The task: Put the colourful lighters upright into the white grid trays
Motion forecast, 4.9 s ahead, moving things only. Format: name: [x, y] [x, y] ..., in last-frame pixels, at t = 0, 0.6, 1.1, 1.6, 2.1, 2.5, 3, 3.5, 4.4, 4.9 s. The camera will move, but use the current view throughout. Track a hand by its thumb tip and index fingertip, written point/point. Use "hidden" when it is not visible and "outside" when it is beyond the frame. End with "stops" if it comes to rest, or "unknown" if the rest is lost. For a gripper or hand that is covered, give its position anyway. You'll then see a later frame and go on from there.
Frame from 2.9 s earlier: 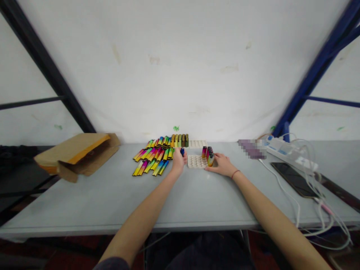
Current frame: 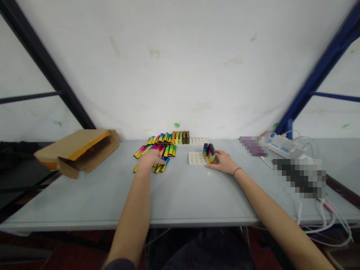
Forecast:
blue and gold lighter: hidden [174, 149] [181, 150] [180, 150] [184, 149] [200, 151] [204, 153] stops
green and gold lighter: [170, 151] [170, 151] [170, 151] [170, 151] [170, 151] [170, 151] [170, 151] [170, 151] [175, 144] [177, 141]
left hand: [163, 164]/[160, 163] [175, 142]/[179, 142] [179, 138]/[181, 150] [178, 142]/[181, 150] [182, 143]/[185, 148] [201, 152]/[202, 149] [206, 154]/[206, 149] [202, 154]/[207, 148] [170, 148]/[173, 144] [178, 142]/[177, 140]

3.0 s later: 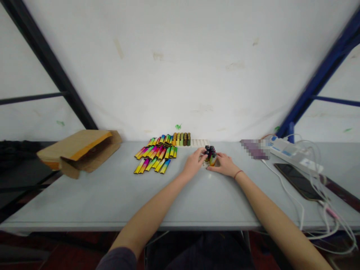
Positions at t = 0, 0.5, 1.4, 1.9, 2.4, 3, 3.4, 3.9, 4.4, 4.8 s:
green and gold lighter: [172, 152] [172, 152] [176, 146] [178, 143] [186, 149] [182, 151] [182, 152] [190, 150] [205, 157] [206, 158]
left hand: [206, 156]/[207, 151] [203, 156]/[208, 150] [171, 149]/[174, 146] [180, 143]/[178, 142] [183, 138]/[187, 144] [179, 144]/[183, 153] [180, 145]/[183, 154] [193, 149]/[192, 148] [206, 159]/[208, 155] [204, 155]/[206, 151]

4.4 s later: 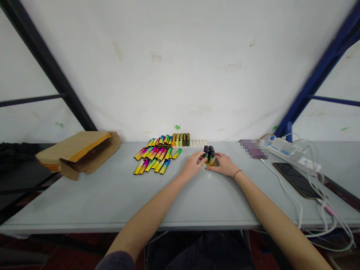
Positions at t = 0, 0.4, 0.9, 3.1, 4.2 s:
green and gold lighter: [177, 154] [177, 154] hidden [188, 150] [208, 159]
left hand: [206, 159]/[207, 155] [203, 155]/[205, 151] [181, 154]/[182, 152] [190, 149]/[193, 148] [205, 159]/[210, 153]

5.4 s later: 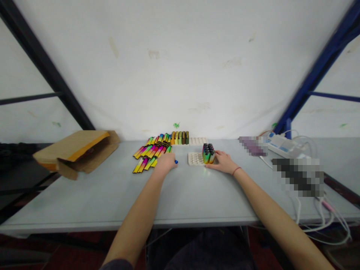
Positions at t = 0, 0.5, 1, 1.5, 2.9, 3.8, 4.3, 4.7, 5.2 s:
blue and gold lighter: [175, 161] [182, 153] [183, 152] [180, 152] [196, 151] stops
green and gold lighter: [168, 150] [168, 150] [168, 150] [168, 150] [168, 150] [169, 148] [169, 147] [179, 147] [184, 147]
left hand: [174, 166]/[174, 163] [189, 148]/[184, 151] [184, 141]/[186, 152] [178, 145]/[181, 152] [196, 151]/[198, 147] [174, 145]/[172, 142] [169, 150]/[169, 152] [179, 141]/[180, 144] [183, 140]/[186, 148]

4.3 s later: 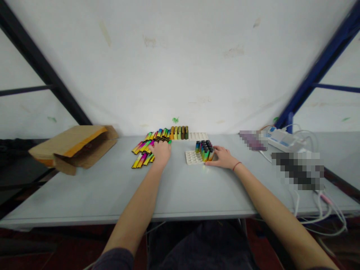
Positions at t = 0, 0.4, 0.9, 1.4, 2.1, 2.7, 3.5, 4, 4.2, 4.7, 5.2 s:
green and gold lighter: [168, 142] [179, 143] [183, 142] [179, 145] [178, 145] [192, 143] [199, 146] stops
silver and gold lighter: hidden [167, 147] [167, 147] [167, 147] [167, 147] [167, 147] [167, 147] [171, 145] [179, 146] stops
left hand: [169, 145]/[169, 147] [178, 136]/[180, 139] [182, 135]/[186, 143] [177, 137]/[180, 146] [175, 137]/[179, 147] [193, 143]/[194, 143] [196, 148]/[199, 141] [175, 149]/[175, 148] [181, 150]/[179, 147] [177, 141]/[181, 143] [178, 135]/[183, 141]

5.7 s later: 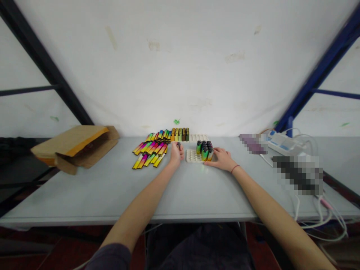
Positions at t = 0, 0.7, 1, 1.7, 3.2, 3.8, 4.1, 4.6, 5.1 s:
silver and gold lighter: [179, 146] [178, 146] [183, 147] [197, 149] stops
pink and gold lighter: [163, 149] [163, 149] [163, 149] [163, 149] hidden [173, 142] stops
left hand: [177, 142]/[179, 149] [176, 140]/[179, 148] [182, 140]/[184, 144] [198, 150]/[199, 145] [166, 145]/[165, 147] [172, 135]/[175, 140] [170, 134]/[175, 143] [168, 139]/[172, 145] [171, 140]/[174, 146]

